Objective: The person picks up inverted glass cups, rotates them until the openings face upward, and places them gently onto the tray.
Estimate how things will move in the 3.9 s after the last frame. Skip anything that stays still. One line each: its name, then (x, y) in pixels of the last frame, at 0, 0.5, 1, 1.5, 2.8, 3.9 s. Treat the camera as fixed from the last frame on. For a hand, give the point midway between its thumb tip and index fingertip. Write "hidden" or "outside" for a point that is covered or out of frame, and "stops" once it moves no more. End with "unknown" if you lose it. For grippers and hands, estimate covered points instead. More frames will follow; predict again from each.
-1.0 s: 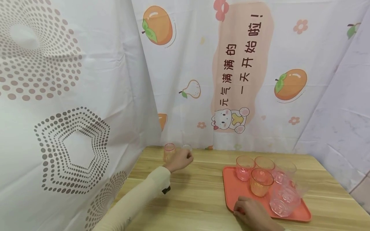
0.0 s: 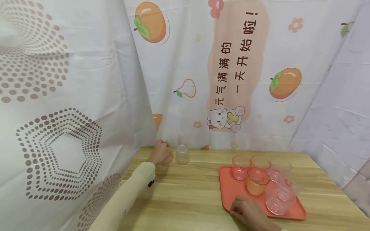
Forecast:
pink glass cup: (167, 156) (167, 155) (167, 153) (167, 153) (159, 160) (166, 169)
left hand: (167, 151) (164, 150) (162, 149) (163, 149) (156, 155) (167, 163)

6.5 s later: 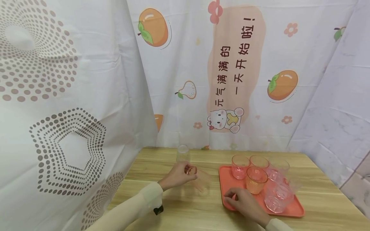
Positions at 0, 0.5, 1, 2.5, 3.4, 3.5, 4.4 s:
pink glass cup: (198, 179) (203, 178) (207, 180) (221, 177) (230, 177) stops
left hand: (195, 175) (195, 174) (198, 177) (206, 195) (222, 207) stops
right hand: (224, 202) (219, 196) (215, 191) (227, 185) (232, 183) stops

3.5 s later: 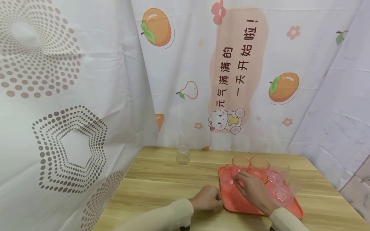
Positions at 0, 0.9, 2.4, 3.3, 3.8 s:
left hand: (222, 208) (221, 209) (221, 208) (221, 206) (208, 185)
right hand: (233, 184) (230, 184) (229, 204) (229, 215) (228, 215)

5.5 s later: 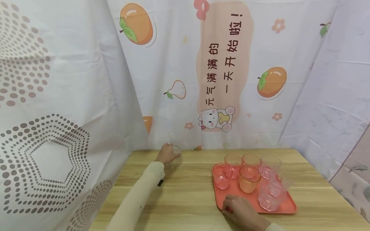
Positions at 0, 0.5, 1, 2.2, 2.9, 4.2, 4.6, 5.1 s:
clear glass cup: (175, 156) (175, 157) (175, 159) (181, 173) (192, 184) (202, 194) (203, 194) (211, 195)
left hand: (174, 154) (174, 156) (174, 156) (181, 167) (191, 183) (193, 195) (196, 197) (200, 203)
right hand: (223, 216) (223, 216) (223, 217) (221, 214) (216, 212) (213, 198) (214, 196) (218, 202)

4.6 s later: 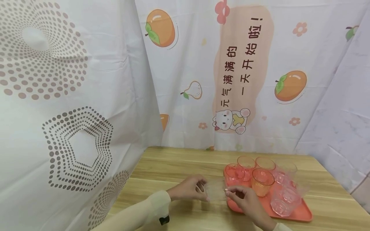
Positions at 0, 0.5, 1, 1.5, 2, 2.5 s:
clear glass cup: (215, 191) (223, 192) (235, 195) (241, 195) stops
left hand: (207, 194) (211, 200) (218, 205) (225, 208) stops
right hand: (225, 194) (230, 199) (238, 203) (245, 203) stops

